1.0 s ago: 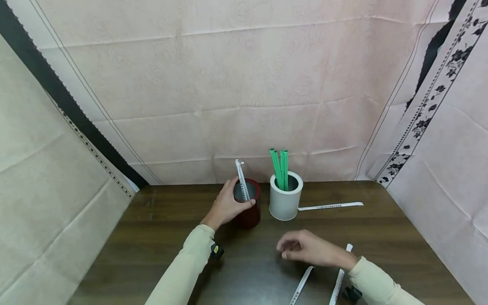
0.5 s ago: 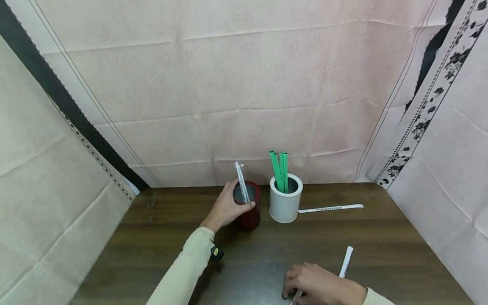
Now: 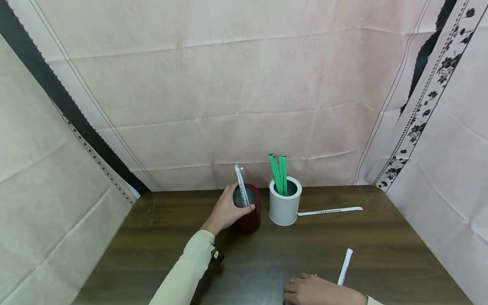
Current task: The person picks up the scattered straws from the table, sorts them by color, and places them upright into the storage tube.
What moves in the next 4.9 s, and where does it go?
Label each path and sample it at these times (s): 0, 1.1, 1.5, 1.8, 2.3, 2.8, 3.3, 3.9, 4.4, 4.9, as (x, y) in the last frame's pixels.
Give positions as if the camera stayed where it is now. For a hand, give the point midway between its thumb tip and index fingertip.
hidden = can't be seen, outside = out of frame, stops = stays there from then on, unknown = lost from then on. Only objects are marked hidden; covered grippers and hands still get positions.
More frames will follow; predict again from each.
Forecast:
white paper-wrapped straw: hidden (256, 238) (256, 205) (254, 177) (250, 157) (232, 177) (237, 201) stops
white paper-wrapped straw: (341, 280) (341, 280) (341, 280) (341, 280) (341, 280) (341, 280) (341, 280) (341, 280) (337, 277) (318, 278)
right hand: outside (262, 241) (256, 216) (250, 185) (245, 162) (230, 184) (244, 196) (303, 239) (334, 273) (328, 271)

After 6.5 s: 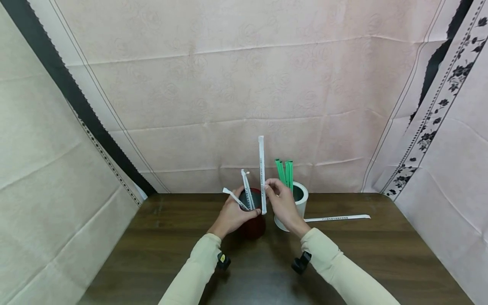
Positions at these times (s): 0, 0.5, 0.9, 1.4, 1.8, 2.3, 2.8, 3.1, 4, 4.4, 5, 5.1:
white paper-wrapped straw: (262, 175) (257, 176) (248, 191) stops
white paper-wrapped straw: (338, 218) (338, 218) (338, 218) (338, 218) (338, 218) (336, 224) (336, 231) (327, 232) (294, 216) (275, 194) (262, 166) (261, 164)
right hand: (263, 185) (257, 185) (257, 197) (285, 211) (326, 215) (337, 225) (340, 234) (332, 237) (292, 216) (274, 195) (260, 167) (259, 165)

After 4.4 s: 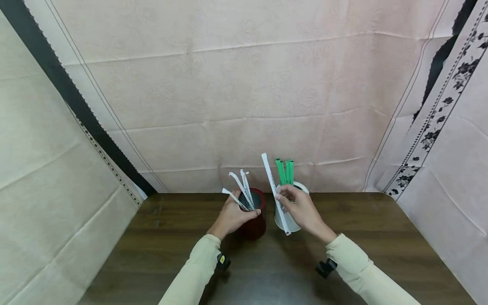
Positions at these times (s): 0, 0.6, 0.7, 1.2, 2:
white paper-wrapped straw: (275, 194) (261, 167) (261, 164) (259, 167) hidden
right hand: (274, 196) (260, 167) stops

